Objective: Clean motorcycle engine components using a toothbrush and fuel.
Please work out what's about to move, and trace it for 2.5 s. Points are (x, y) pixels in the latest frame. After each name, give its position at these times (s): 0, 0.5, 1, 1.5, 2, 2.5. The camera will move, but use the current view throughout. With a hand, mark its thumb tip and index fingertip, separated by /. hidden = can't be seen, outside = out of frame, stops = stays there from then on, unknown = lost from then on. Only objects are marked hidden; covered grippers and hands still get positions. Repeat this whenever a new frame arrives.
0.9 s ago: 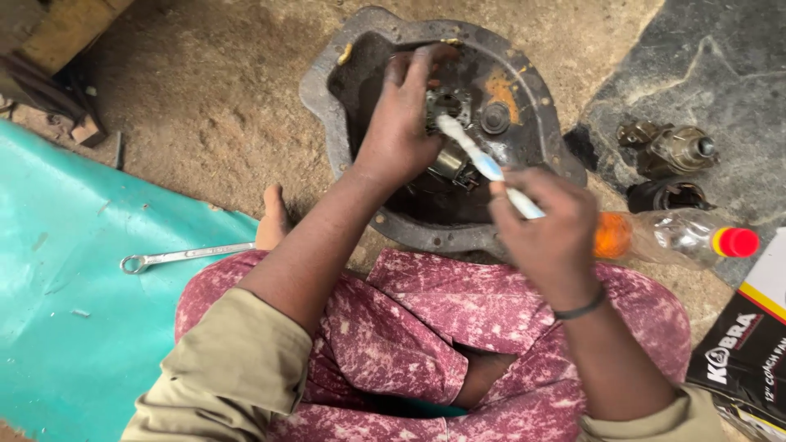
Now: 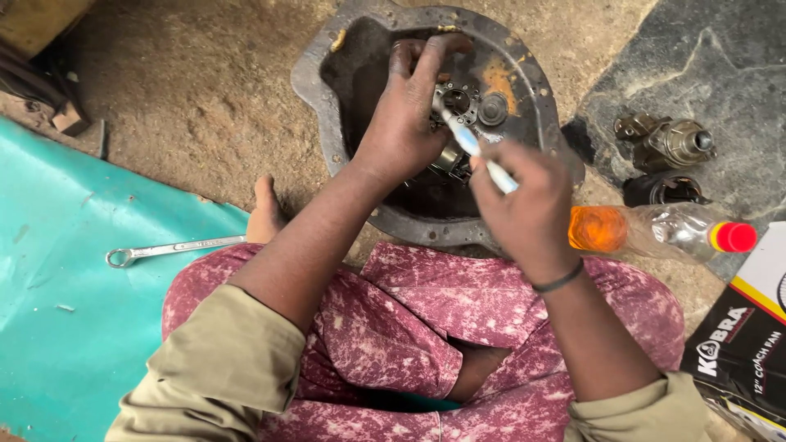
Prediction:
white and blue toothbrush: (469, 141) (460, 190) (500, 135) (492, 116) (478, 137) (483, 125)
small round perforated metal engine part: (452, 102) (420, 54) (442, 78) (458, 94) (436, 85) (441, 82)
left hand: (454, 130)/(467, 43) (418, 51)/(407, 18) (440, 86)/(448, 41) (466, 96)/(465, 59) (442, 84)/(442, 70) (444, 83)/(446, 71)
right hand: (475, 162)/(481, 160) (466, 198)/(471, 191) (506, 158)/(509, 150) (490, 145)/(497, 143) (483, 164)/(489, 163) (489, 154)/(496, 154)

